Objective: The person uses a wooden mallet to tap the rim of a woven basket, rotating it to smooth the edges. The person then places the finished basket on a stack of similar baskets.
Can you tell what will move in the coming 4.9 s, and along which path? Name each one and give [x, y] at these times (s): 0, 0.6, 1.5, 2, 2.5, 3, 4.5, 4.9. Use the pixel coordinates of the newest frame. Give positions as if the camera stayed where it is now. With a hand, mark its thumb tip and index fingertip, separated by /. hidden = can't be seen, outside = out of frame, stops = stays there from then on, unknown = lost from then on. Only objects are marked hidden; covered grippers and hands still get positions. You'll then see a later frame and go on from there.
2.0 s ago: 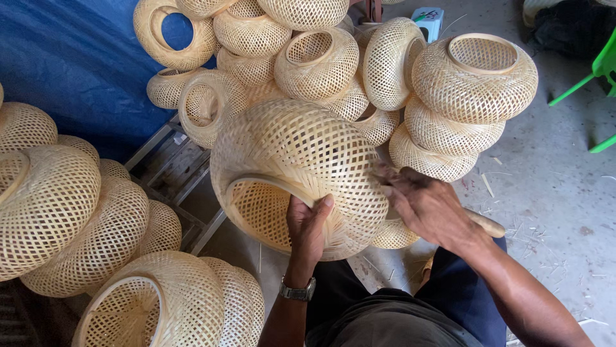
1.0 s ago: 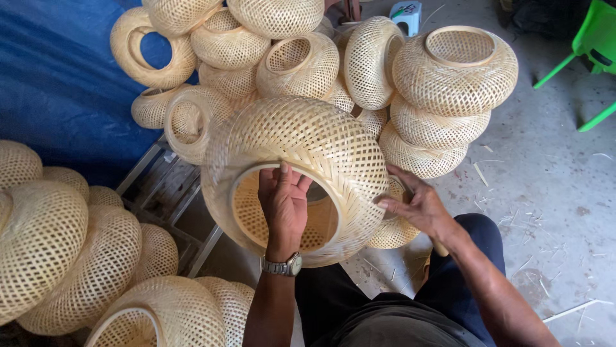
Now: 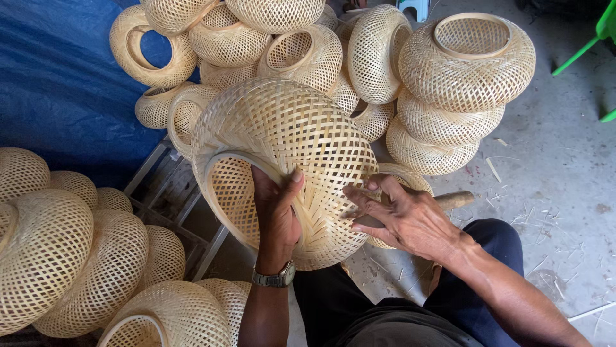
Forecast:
woven bamboo basket: [287, 172] [289, 173] [279, 173] [276, 172] [304, 187] [272, 174] [260, 179] [267, 178]
wooden-handled knife: [441, 202] [439, 200] [466, 197] [452, 182] [453, 167] [455, 224] [403, 243] [435, 210]
left hand: [299, 176]/[261, 141] [297, 178]/[264, 141] [289, 186]/[252, 146] [287, 189]/[253, 147] [291, 187]/[286, 143] [294, 173]/[262, 137] [287, 168]/[247, 145] [286, 168]/[249, 149]
right hand: [359, 233]/[347, 192] [355, 232]/[344, 192] [371, 205]/[357, 166] [353, 196]/[329, 158] [392, 189]/[341, 186] [391, 223]/[337, 211] [340, 276]/[313, 272] [339, 204]/[331, 149]

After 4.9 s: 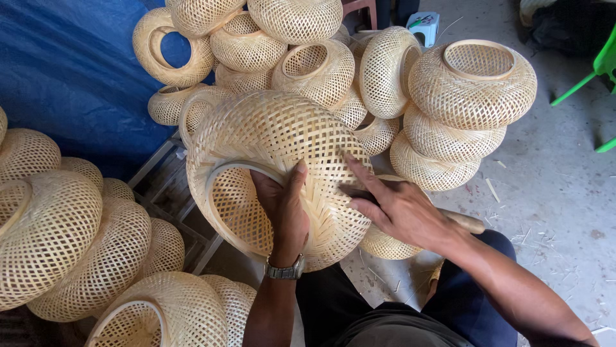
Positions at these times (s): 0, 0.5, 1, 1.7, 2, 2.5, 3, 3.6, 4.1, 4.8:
woven bamboo basket: [281, 175] [282, 175] [268, 171] [276, 177] [279, 176] [270, 172] [266, 173] [274, 174] [305, 186] [318, 196]
wooden-handled knife: [445, 216] [426, 204] [442, 198] [428, 198] [464, 205] [356, 177] [353, 175] [397, 182] [407, 180] [428, 173]
left hand: [301, 167]/[265, 147] [303, 166]/[267, 147] [303, 167]/[254, 148] [299, 168]/[260, 149] [297, 171]/[255, 152] [295, 173]/[250, 155] [291, 177]/[242, 162] [267, 182]/[235, 160] [282, 182]/[273, 159] [287, 184]/[283, 162]
right hand: [351, 205]/[346, 151] [343, 190]/[334, 170] [349, 201]/[339, 153] [357, 184]/[332, 169] [370, 170]/[360, 145] [349, 186]/[346, 144] [343, 185]/[341, 154] [389, 184]/[391, 169] [359, 217]/[345, 181] [353, 229]/[332, 188]

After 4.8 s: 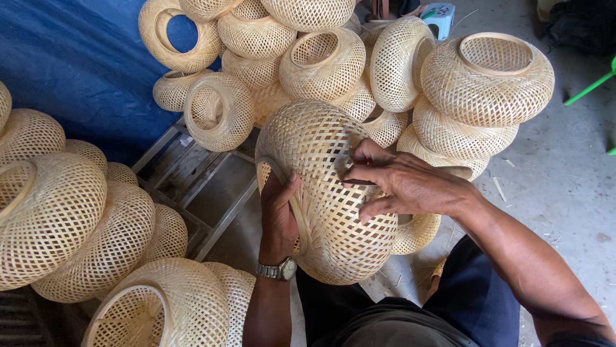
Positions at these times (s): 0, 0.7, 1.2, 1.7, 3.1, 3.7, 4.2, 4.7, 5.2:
woven bamboo basket: [326, 191] [323, 191] [323, 191] [316, 179] [267, 161] [277, 175] [281, 177] [277, 168] [290, 178]
wooden-handled knife: [443, 173] [445, 172] [447, 175] hidden [405, 228] hidden hidden [413, 218] [416, 209]
left hand: [295, 177]/[291, 155] [287, 177]/[283, 156] [287, 178]/[283, 156] [277, 172]/[275, 147] [270, 175]/[243, 156] [308, 194]/[291, 174] [246, 174]/[256, 160] [284, 172]/[283, 159] [289, 184]/[281, 178]
right hand: [362, 226]/[342, 183] [361, 220]/[345, 186] [358, 222]/[346, 189] [366, 204]/[362, 182] [368, 194]/[370, 182] [339, 195]/[347, 137] [337, 202]/[350, 147] [355, 182]/[373, 187] [341, 201]/[356, 143]

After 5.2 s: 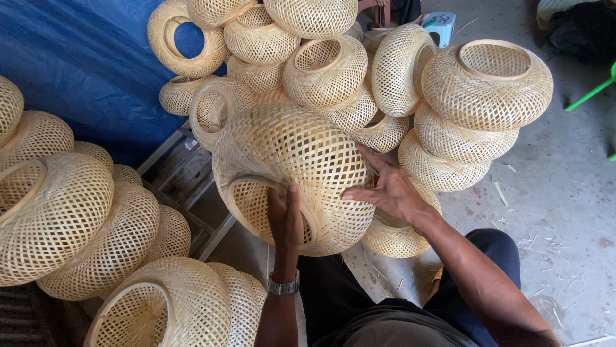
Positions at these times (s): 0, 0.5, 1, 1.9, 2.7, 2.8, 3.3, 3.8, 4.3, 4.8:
woven bamboo basket: [294, 178] [293, 178] [298, 181] [301, 172] [317, 169] [315, 170] [316, 179] [317, 188] [308, 184] [293, 186]
wooden-handled knife: [418, 209] [422, 198] [414, 190] [431, 265] [405, 201] [401, 199] [388, 198] [398, 203] [407, 220] [416, 235]
left hand: [293, 185]/[285, 179] [287, 181]/[280, 172] [289, 185]/[282, 172] [276, 151]/[274, 142] [280, 143]/[283, 132] [279, 143]/[281, 132] [284, 141]/[288, 132] [300, 145]/[305, 138] [288, 154]/[290, 146] [301, 188]/[302, 178]
right hand: [344, 202]/[359, 145] [351, 195]/[347, 181] [352, 203]/[351, 185] [413, 217]/[402, 221] [380, 204]/[378, 186] [373, 202]/[374, 181] [380, 209]/[360, 189] [385, 206]/[369, 195] [375, 197]/[374, 175] [364, 219]/[379, 161]

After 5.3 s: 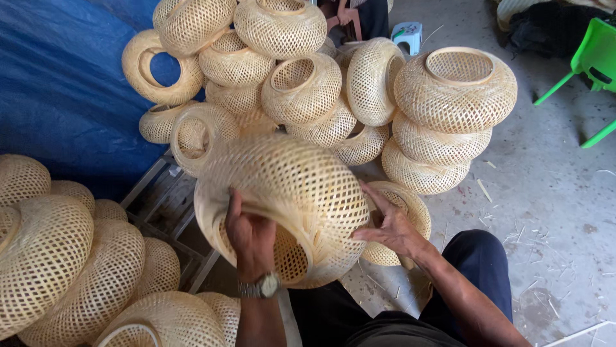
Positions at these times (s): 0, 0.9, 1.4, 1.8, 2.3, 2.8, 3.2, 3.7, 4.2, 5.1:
woven bamboo basket: [282, 208] [292, 181] [275, 183] [263, 195] [284, 211] [292, 197] [287, 194] [292, 194] [284, 197] [285, 194]
wooden-handled knife: [403, 257] [409, 228] [395, 205] [384, 185] [384, 195] [398, 202] [392, 230] [379, 242] [381, 246] [405, 189]
left hand: [233, 196]/[238, 184] [256, 154]/[265, 146] [273, 181]/[269, 164] [316, 209]/[315, 197] [360, 239]/[353, 229] [300, 188]/[301, 184] [299, 193]/[296, 174] [291, 194]/[295, 189] [299, 201]/[297, 184] [347, 217]/[349, 203]
right hand: [352, 237]/[359, 181] [391, 205]/[380, 199] [393, 177]/[386, 167] [355, 183]/[358, 160] [360, 212]/[363, 167] [369, 212]/[376, 172] [370, 229]/[363, 220] [357, 242]/[349, 209] [359, 248]/[353, 214] [383, 183]/[390, 157]

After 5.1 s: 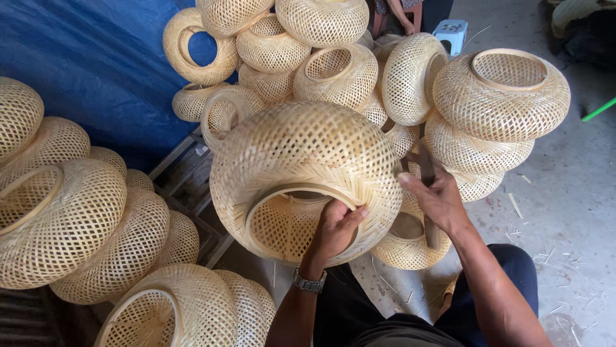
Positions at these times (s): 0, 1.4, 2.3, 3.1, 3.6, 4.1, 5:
woven bamboo basket: [306, 181] [333, 214] [342, 218] [359, 167] [374, 144] [387, 168] [371, 159]
wooden-handled knife: [428, 188] [444, 244] [445, 251] [474, 239] [505, 200] [504, 203] [454, 192]
left hand: [366, 210]/[369, 197] [260, 231]/[273, 219] [305, 235]/[309, 215] [345, 143]/[349, 149] [378, 140]/[385, 125] [355, 138]/[370, 134] [370, 136]/[378, 139]
right hand: [406, 180]/[416, 154] [429, 225]/[437, 189] [419, 248]/[439, 201] [446, 228]/[453, 209] [483, 189]/[489, 171] [476, 195]/[473, 181] [454, 192]/[430, 173]

